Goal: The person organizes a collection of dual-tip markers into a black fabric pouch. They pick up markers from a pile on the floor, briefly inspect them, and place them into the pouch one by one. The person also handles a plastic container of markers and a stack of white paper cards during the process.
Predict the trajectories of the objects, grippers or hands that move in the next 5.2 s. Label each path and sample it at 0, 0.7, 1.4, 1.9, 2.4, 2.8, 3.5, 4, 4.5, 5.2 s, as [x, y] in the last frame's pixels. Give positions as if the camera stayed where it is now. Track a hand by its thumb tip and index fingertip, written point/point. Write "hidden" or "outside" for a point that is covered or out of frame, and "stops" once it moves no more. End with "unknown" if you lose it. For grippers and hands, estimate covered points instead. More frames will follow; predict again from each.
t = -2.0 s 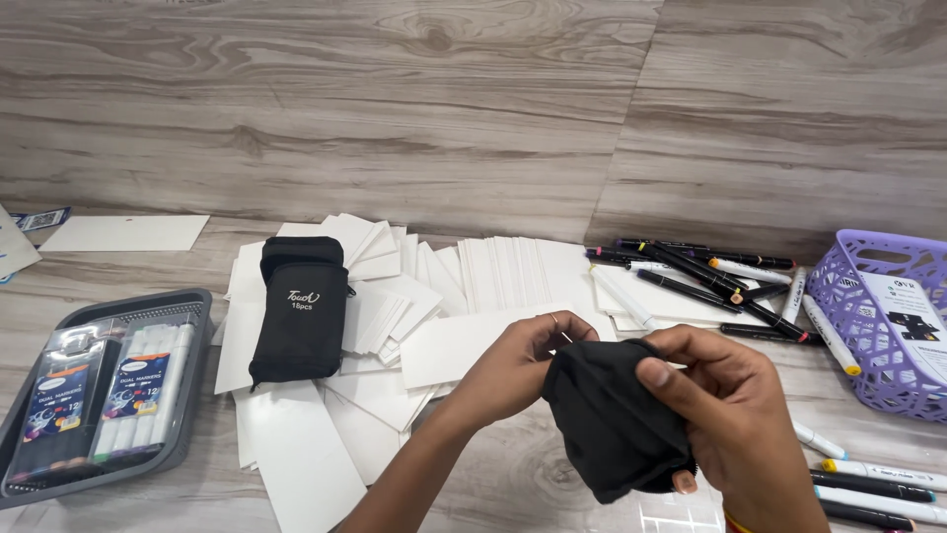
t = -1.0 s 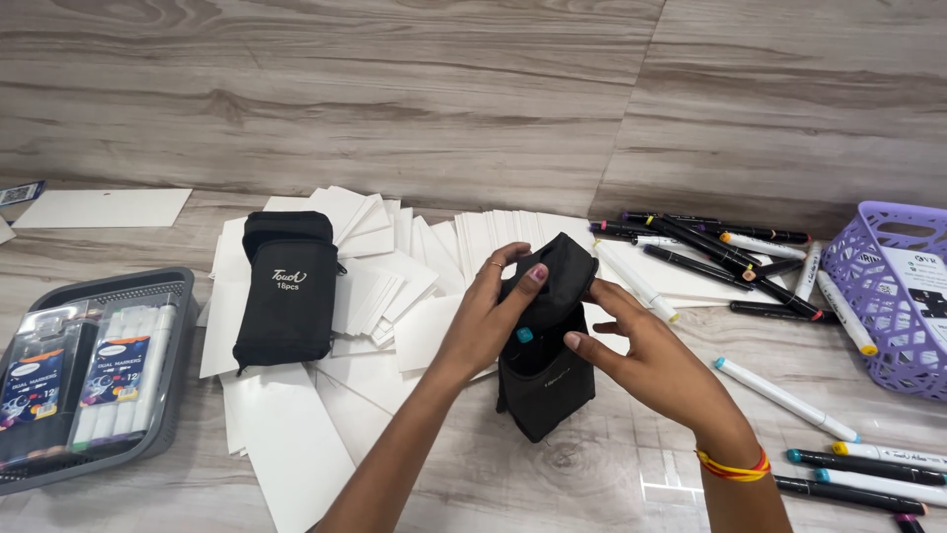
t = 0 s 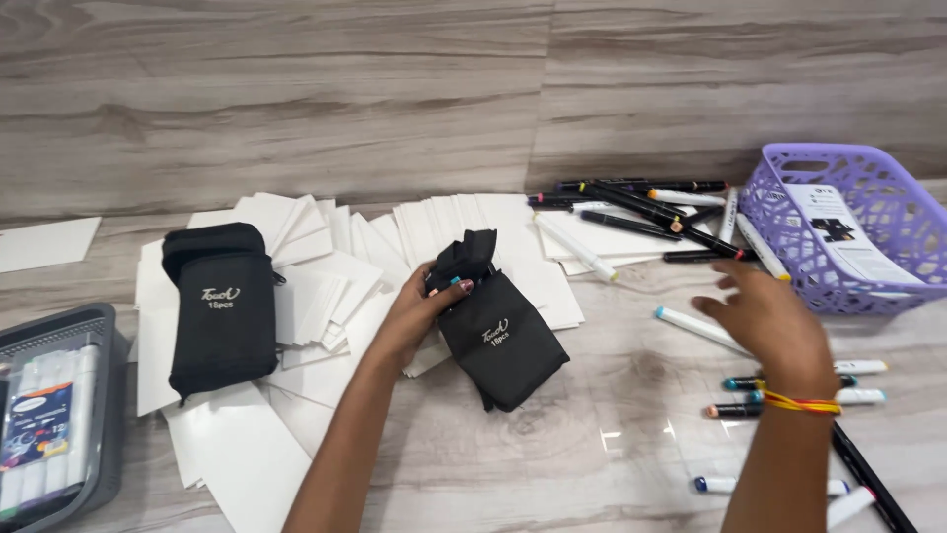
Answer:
black fabric marker pouch: [496, 329] [493, 334] [501, 353] [496, 352] [494, 352] [492, 347] [493, 352] [497, 358] [497, 353] [496, 350]
bunch of black markers with peach and magenta caps: [743, 410] [764, 400] [629, 341] [524, 291] [444, 286] [457, 270] [454, 294] [476, 303] [480, 297] [479, 293]
white marker with navy cap: [732, 486] [727, 490] [568, 480] stops
white marker with red cap: [848, 506] outside [603, 434] stops
left hand: [471, 286]/[459, 263] [461, 291]/[455, 271] [468, 301]/[468, 276] [450, 277]/[461, 271] [424, 268]/[453, 264] [440, 284]/[448, 262] [441, 279]/[455, 269] [448, 283]/[463, 276] stops
right hand: [700, 304]/[721, 267] [751, 384]/[831, 413] [634, 301]/[647, 308] [607, 215]/[622, 174] [474, 286]/[458, 250] [473, 294]/[485, 209] [465, 302]/[458, 257] [472, 298]/[470, 273] [472, 300]/[469, 266] [478, 281]/[483, 256]

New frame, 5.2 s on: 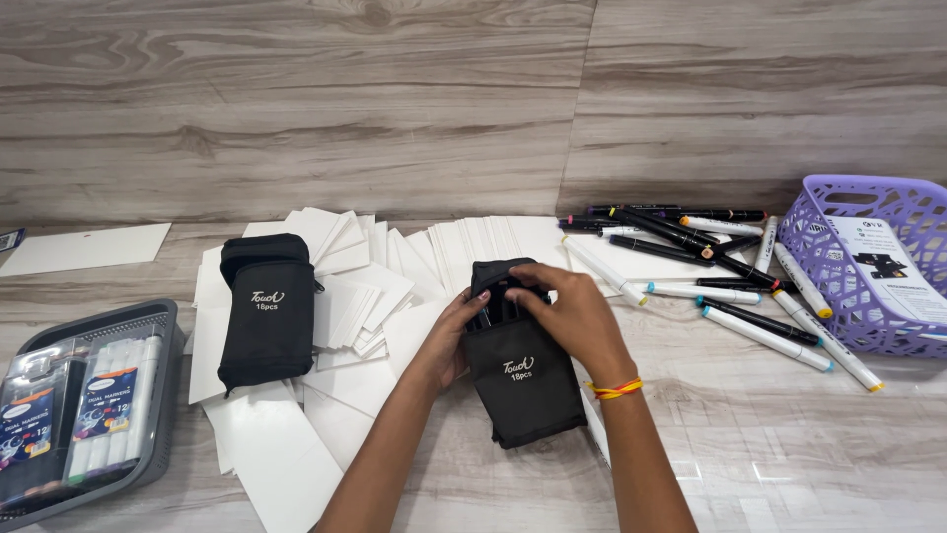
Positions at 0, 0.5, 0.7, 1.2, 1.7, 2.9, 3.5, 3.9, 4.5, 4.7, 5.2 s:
black fabric marker pouch: [522, 363] [525, 363] [523, 362] [527, 364] [528, 367] [527, 364] [534, 379] [516, 364] [513, 372] stops
white marker with lemon-yellow cap: [604, 272] [604, 272] [599, 270] [615, 244] [585, 261] [698, 333] stops
left hand: [486, 292]/[495, 284] [485, 294]/[494, 286] [486, 295]/[494, 286] [468, 315]/[492, 282] [464, 318]/[494, 275] [497, 309]/[503, 283] [516, 331]/[512, 284] [515, 318]/[517, 265] [486, 382]/[496, 366] [520, 362]/[538, 327] [468, 340]/[501, 304]
right hand: [508, 293]/[514, 270] [600, 308]/[614, 282] [613, 311]/[611, 293] [654, 249]/[664, 244] [621, 234]/[628, 228] [583, 297]/[591, 273] [548, 279]/[556, 281] [557, 286]/[564, 286] [548, 302]/[561, 307] [541, 302]/[554, 303] [537, 301]/[553, 302]

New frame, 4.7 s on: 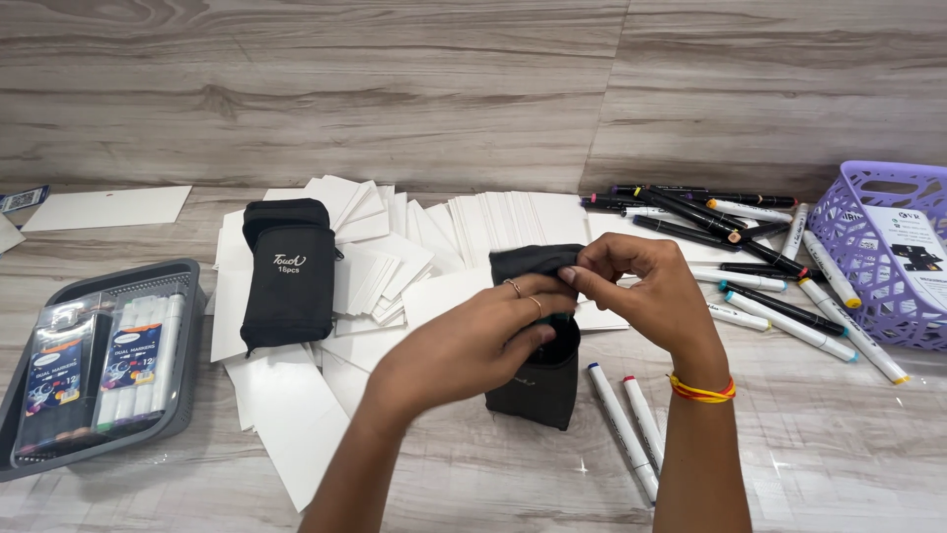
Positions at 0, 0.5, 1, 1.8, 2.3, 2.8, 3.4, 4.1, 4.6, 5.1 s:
black fabric marker pouch: [539, 355] [536, 349] [526, 330] [528, 340] stops
black marker with dark blue cap: [678, 228] [678, 228] [678, 228] [678, 228] [670, 205] hidden [505, 287] [532, 304] stops
left hand: [543, 337]/[563, 303] [489, 313]/[523, 278] [501, 338]/[505, 266] [498, 353]/[516, 276] [500, 357]/[511, 279] [504, 361]/[506, 282] [508, 365]/[505, 294] [513, 367]/[513, 288] stops
right hand: [566, 278]/[579, 280] [561, 277]/[578, 279] [620, 244]/[627, 226] [673, 271]/[676, 224] [672, 220]/[687, 205] [569, 227]/[646, 129] [525, 292]/[527, 242] [542, 310]/[547, 302] [554, 299]/[563, 292] [556, 294]/[574, 295]

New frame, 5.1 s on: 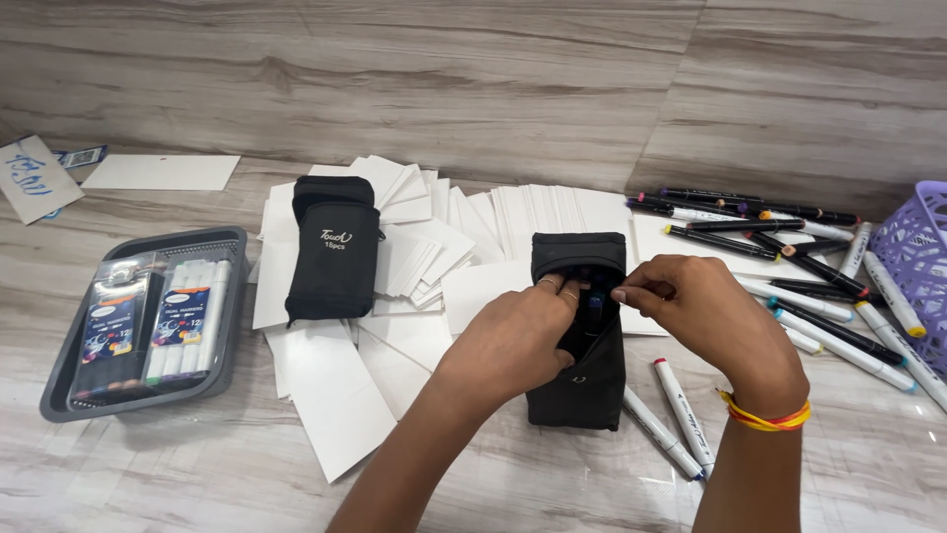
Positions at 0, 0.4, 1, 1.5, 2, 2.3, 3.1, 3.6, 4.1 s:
black marker with teal cap: [836, 332] [836, 332] [836, 332] [834, 331] [812, 310] [831, 209] [601, 289] [581, 310] hidden
right hand: [612, 292]/[628, 295] [615, 287]/[636, 293] [800, 282]/[796, 273] [796, 319]/[799, 305] [788, 306]/[805, 294] [882, 236]/[866, 239] [592, 293]/[614, 248] [619, 270]/[611, 265] [700, 278]/[718, 238]

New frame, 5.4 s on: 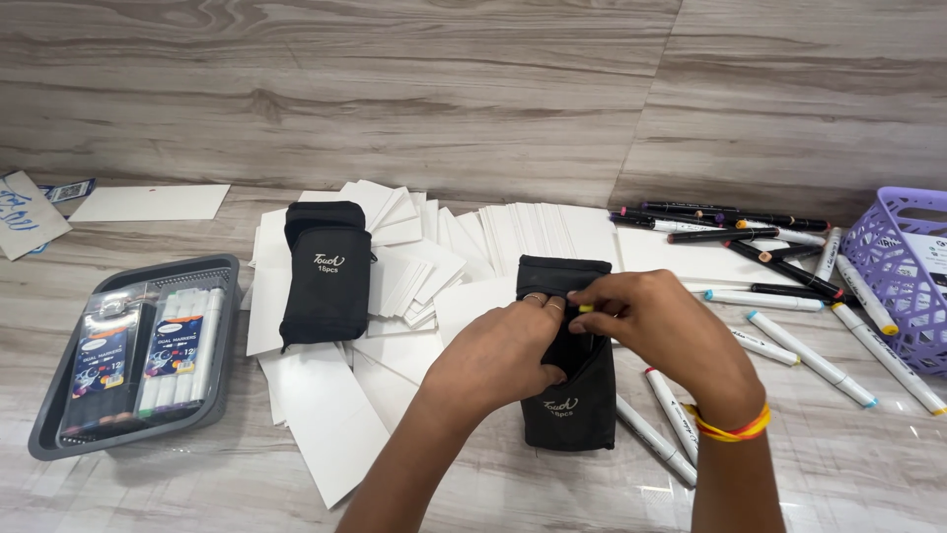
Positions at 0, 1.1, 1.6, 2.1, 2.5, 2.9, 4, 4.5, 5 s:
black fabric marker pouch: [570, 367] [574, 377] [584, 382] [585, 380] [574, 372] [570, 371] [569, 377] [567, 371] [569, 367]
white marker with lemon-yellow cap: [762, 346] [762, 346] [762, 346] [762, 346] [762, 346] [762, 346] [762, 346] [727, 332] [709, 325]
black marker with yellow cap: [586, 311] [574, 341] stops
left hand: [555, 383]/[553, 300] [555, 380]/[568, 298] [541, 393]/[547, 267] [541, 387]/[574, 272] [556, 352]/[591, 314] [549, 342]/[565, 316] [550, 323]/[563, 308] [548, 314]/[565, 301] [546, 310]/[572, 302]
right hand: [574, 321]/[578, 300] [613, 310]/[607, 283] [642, 321]/[637, 303] [663, 306]/[656, 287] [612, 286]/[615, 241] [612, 329]/[603, 313] [604, 320]/[608, 321] [640, 305]/[643, 298] [721, 357]/[729, 324]

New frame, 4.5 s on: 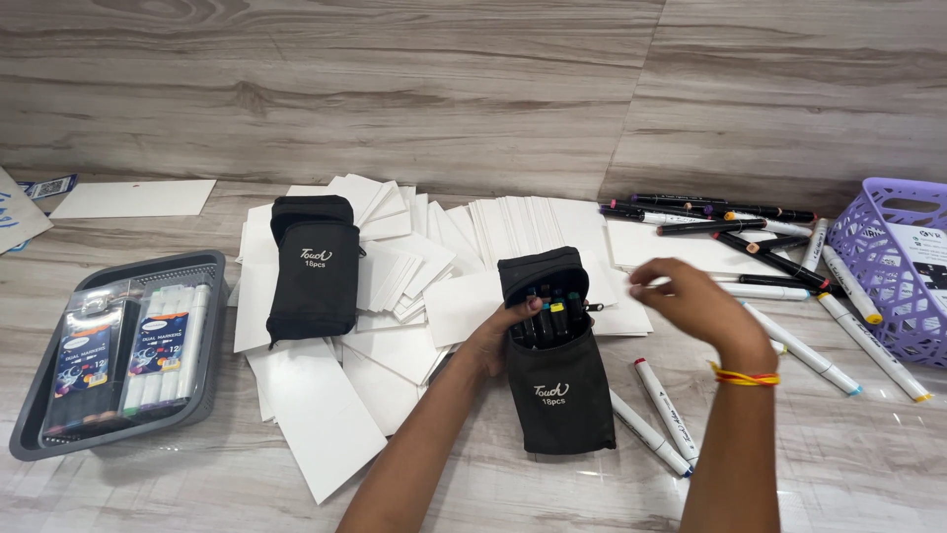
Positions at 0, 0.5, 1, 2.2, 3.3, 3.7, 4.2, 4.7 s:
black fabric marker pouch: [314, 268] [314, 268] [314, 268] [323, 263] [464, 286] [463, 292] [463, 285] [470, 283]
white marker with lemon-yellow cap: [722, 325] [698, 315] [683, 319] [745, 227] [542, 243] [534, 249] [508, 272] [512, 273]
left hand: [538, 305]/[556, 292] [536, 301]/[563, 293] [553, 298]/[555, 288] [354, 221]/[345, 223] [490, 259]/[505, 250] [492, 260]/[504, 250] [491, 267]/[504, 254] [485, 265]/[495, 253]
right hand: [630, 295]/[633, 288] [709, 345]/[718, 313] [698, 338]/[707, 320] [729, 233]/[777, 198] [527, 251]/[570, 202] [537, 239]/[549, 217] [514, 267]/[518, 260] [533, 280]/[524, 251]

